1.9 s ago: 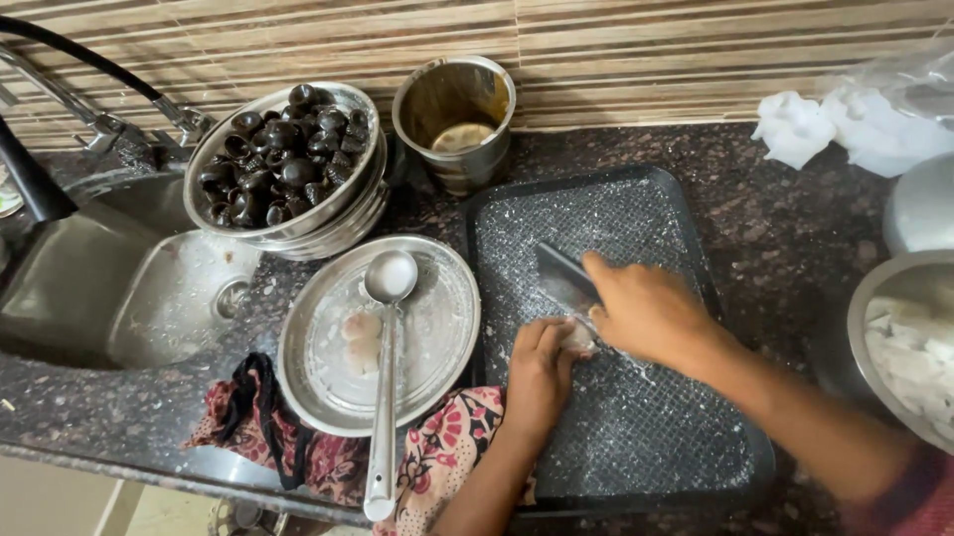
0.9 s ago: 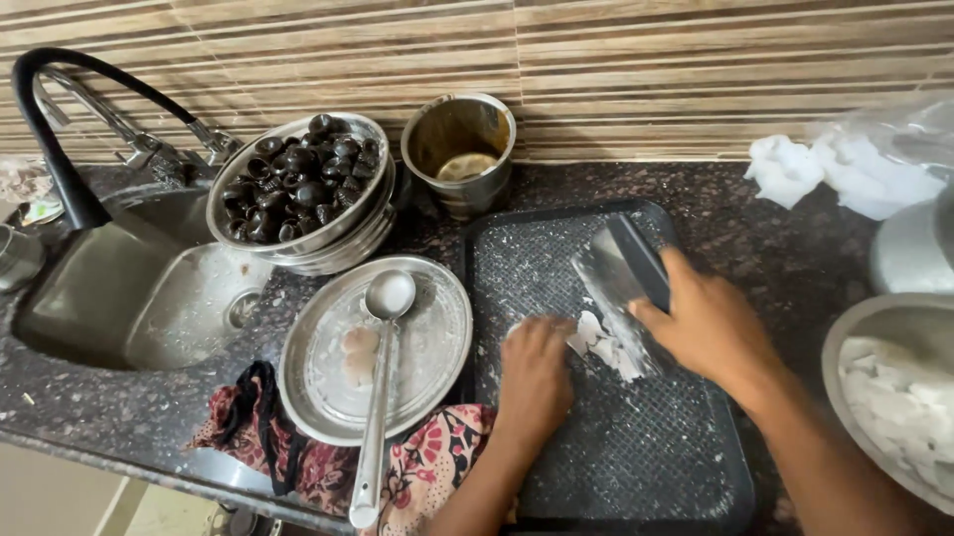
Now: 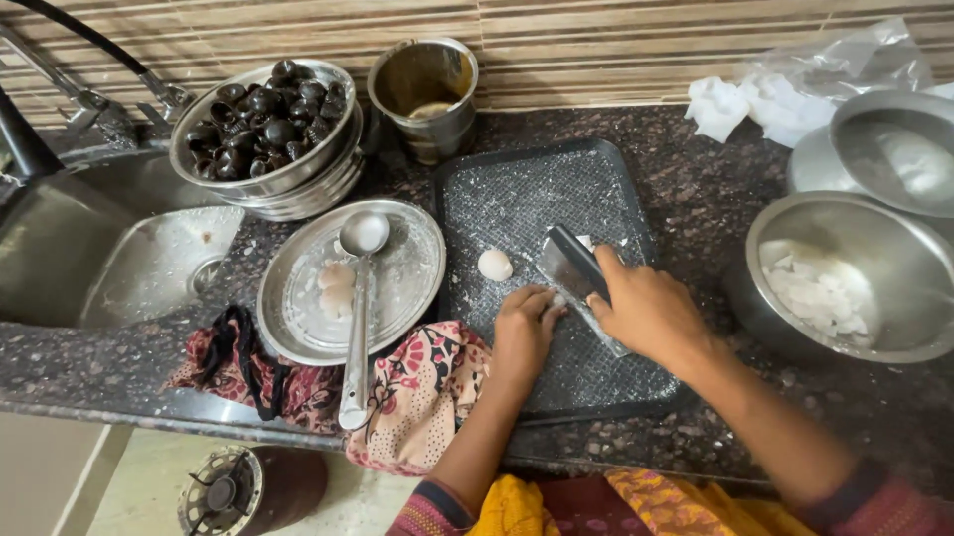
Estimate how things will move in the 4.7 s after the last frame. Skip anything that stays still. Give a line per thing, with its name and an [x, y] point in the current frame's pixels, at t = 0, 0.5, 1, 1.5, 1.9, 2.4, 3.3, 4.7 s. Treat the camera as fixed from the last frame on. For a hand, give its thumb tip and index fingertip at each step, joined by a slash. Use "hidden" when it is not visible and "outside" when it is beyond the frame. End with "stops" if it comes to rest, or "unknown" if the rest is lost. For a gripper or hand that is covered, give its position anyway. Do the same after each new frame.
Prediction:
steel bench scraper with dark handle: [577, 280] [568, 261] [554, 241] [573, 274] [540, 256] [496, 231] [533, 251] [526, 251]
right hand: [593, 297]/[608, 258] [582, 275]/[587, 237] [572, 250]/[575, 211] [586, 280]/[593, 231] [560, 267]/[556, 231] [525, 245]/[518, 220] [556, 267]/[561, 240] [551, 272]/[552, 240]

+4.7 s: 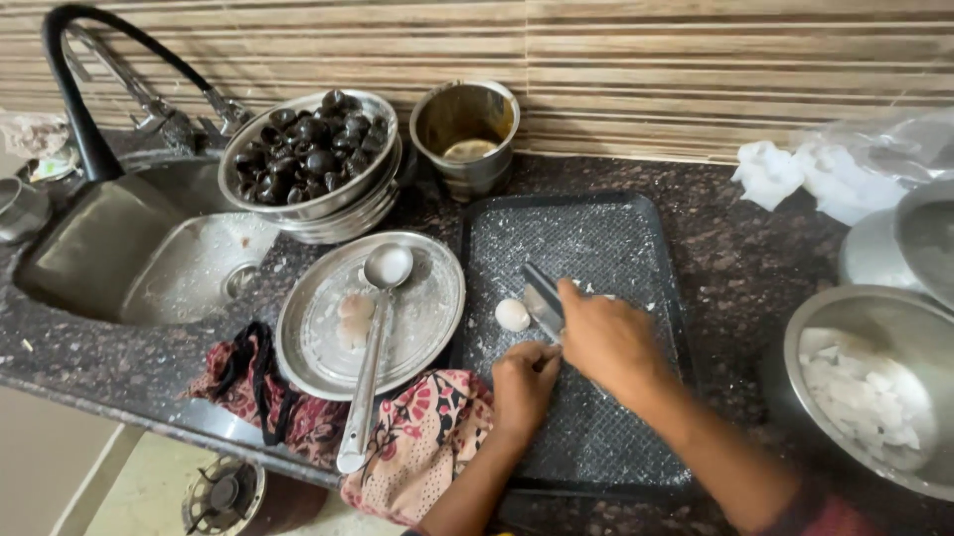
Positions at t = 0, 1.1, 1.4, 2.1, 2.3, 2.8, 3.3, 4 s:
steel bench scraper with dark handle: [544, 304] [684, 314] [654, 314] [741, 296] outside outside outside [698, 344]
heap of chopped white flakes: [620, 317] [620, 317] [606, 321] [703, 290] [896, 276] [943, 399] hidden hidden
left hand: [555, 354]/[550, 352] [584, 282]/[578, 263] [584, 269]/[598, 260] [646, 194]/[715, 197] [880, 165]/[938, 184] outside outside [576, 315]/[554, 287]
right hand: [567, 329]/[572, 296] [690, 315]/[739, 264] [658, 318]/[700, 272] [735, 296]/[769, 263] [945, 295]/outside outside outside [715, 370]/[733, 299]

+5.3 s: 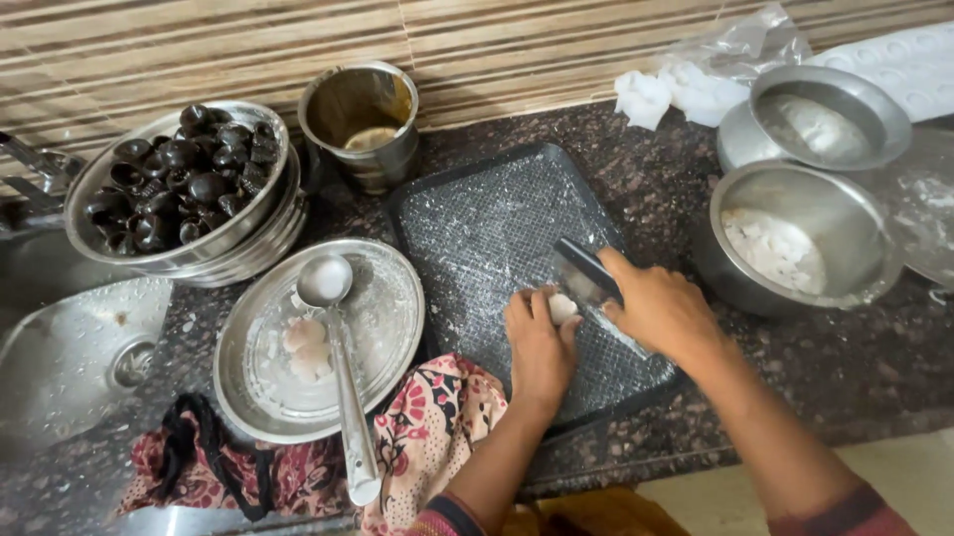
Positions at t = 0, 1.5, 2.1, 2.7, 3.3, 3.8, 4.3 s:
steel bench scraper with dark handle: [592, 289] [617, 272] [588, 274] [486, 223] [591, 265] [540, 251] [520, 239]
right hand: [607, 308]/[608, 255] [632, 279]/[635, 235] [601, 280]/[601, 226] [521, 244]/[512, 220] [606, 272]/[605, 231] [568, 271]/[560, 234] [552, 247]/[537, 217]

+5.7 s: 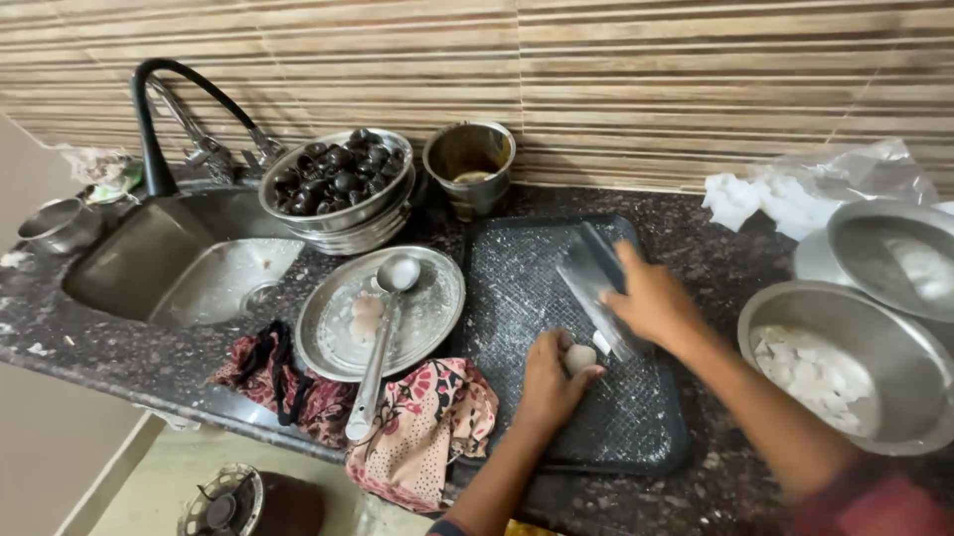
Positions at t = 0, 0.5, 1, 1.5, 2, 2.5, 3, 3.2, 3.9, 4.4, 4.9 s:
steel bench scraper with dark handle: [599, 287] [600, 331] [558, 286] [587, 321] [542, 283] [595, 323] [568, 308] [545, 292] [594, 299] [581, 327] [536, 290]
round white wax-like disc: [578, 357] [578, 359] [575, 357] [574, 358] [576, 359] [570, 355] [570, 357] [571, 355] [565, 348] stops
left hand: [598, 368]/[567, 337] [590, 370]/[573, 343] [588, 369]/[567, 341] [583, 369]/[566, 351] [578, 365]/[567, 344] [571, 360]/[567, 340] [571, 361]/[565, 345] [573, 359]/[565, 343] [556, 360]/[560, 337] [556, 354]/[554, 337] [552, 351]/[548, 337]
right hand: [603, 296]/[619, 256] [610, 335]/[620, 303] [573, 293]/[576, 263] [597, 336]/[610, 306] [560, 290]/[559, 269] [605, 331]/[621, 291] [580, 313]/[585, 275] [570, 302]/[562, 277] [605, 309]/[614, 272] [591, 339]/[599, 295] [557, 303]/[554, 269]

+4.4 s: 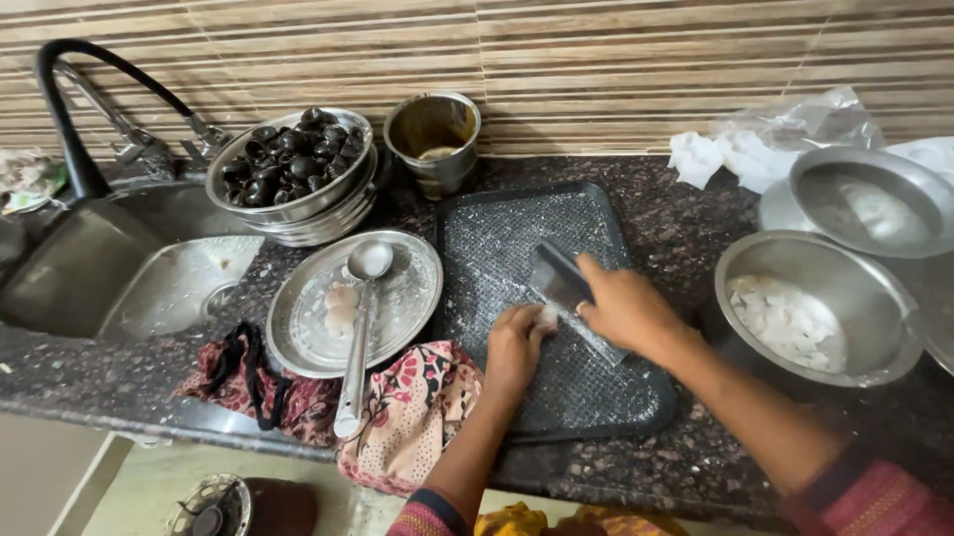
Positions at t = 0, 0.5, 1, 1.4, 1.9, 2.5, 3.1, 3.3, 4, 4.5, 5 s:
steel bench scraper with dark handle: [569, 296] [520, 264] [541, 260] [564, 287] [526, 268] [635, 307] [584, 299] [619, 277] outside [719, 280] [584, 309]
round white wax-like disc: [546, 319] [544, 321] [538, 317] [542, 320] [537, 322] [508, 315] [508, 315] [508, 315] [508, 315] [519, 320] [530, 324]
small bunch of white slices: [582, 299] [582, 299] [582, 299] [582, 299] [582, 299] [582, 299] [555, 279] [592, 249] outside hidden hidden
left hand: [545, 327]/[542, 310] [541, 324]/[536, 310] [543, 325]/[526, 307] [535, 327]/[533, 309] [528, 325]/[526, 296] [558, 272]/[563, 266] [526, 263]/[554, 254] [550, 226]/[590, 218] [929, 313]/[934, 258] [565, 282]/[558, 258] [531, 330]/[527, 310]
right hand: [581, 307]/[585, 263] [541, 276]/[536, 241] [548, 269]/[558, 232] [572, 294]/[579, 255] [541, 280]/[541, 240] [645, 310]/[670, 258] [581, 297]/[609, 268] [621, 277]/[650, 246] outside [732, 292]/[774, 233] [594, 315]/[605, 262]

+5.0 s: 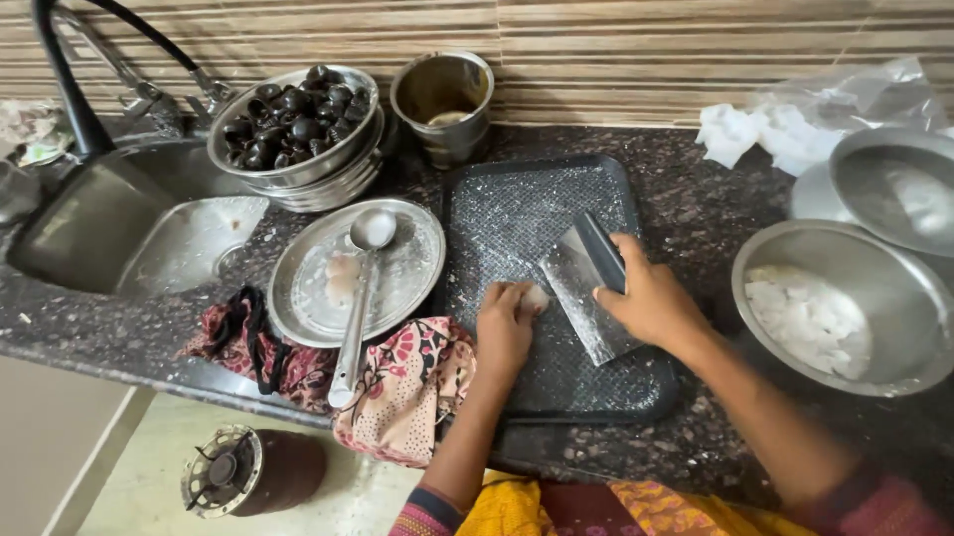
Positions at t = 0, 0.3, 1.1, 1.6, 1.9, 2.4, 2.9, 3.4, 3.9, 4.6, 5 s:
steel bench scraper with dark handle: [589, 286] [572, 277] [503, 225] [567, 237] [580, 272] [526, 229] [595, 252] [559, 250] [518, 217] [557, 253] [522, 231]
round white wax-like disc: [534, 298] [537, 299] [545, 294] [549, 291] [548, 294] [545, 295] [549, 286] [545, 289] [544, 285] [534, 288] [532, 281]
left hand: [532, 305]/[529, 283] [532, 303]/[532, 283] [534, 303]/[529, 292] [544, 306]/[538, 280] [547, 302]/[541, 288] [543, 296]/[538, 286] [536, 294]/[542, 271] [547, 293]/[543, 284] [537, 292]/[538, 275] [531, 291]/[530, 284] [534, 283]/[533, 278]
right hand: [599, 293]/[617, 236] [582, 286]/[592, 233] [529, 261]/[522, 226] [580, 245]/[584, 193] [590, 280]/[597, 228] [549, 248]/[543, 211] [597, 255]/[609, 202] [569, 257]/[571, 205] [535, 228]/[528, 189] [562, 255]/[577, 203] [537, 231]/[533, 186]

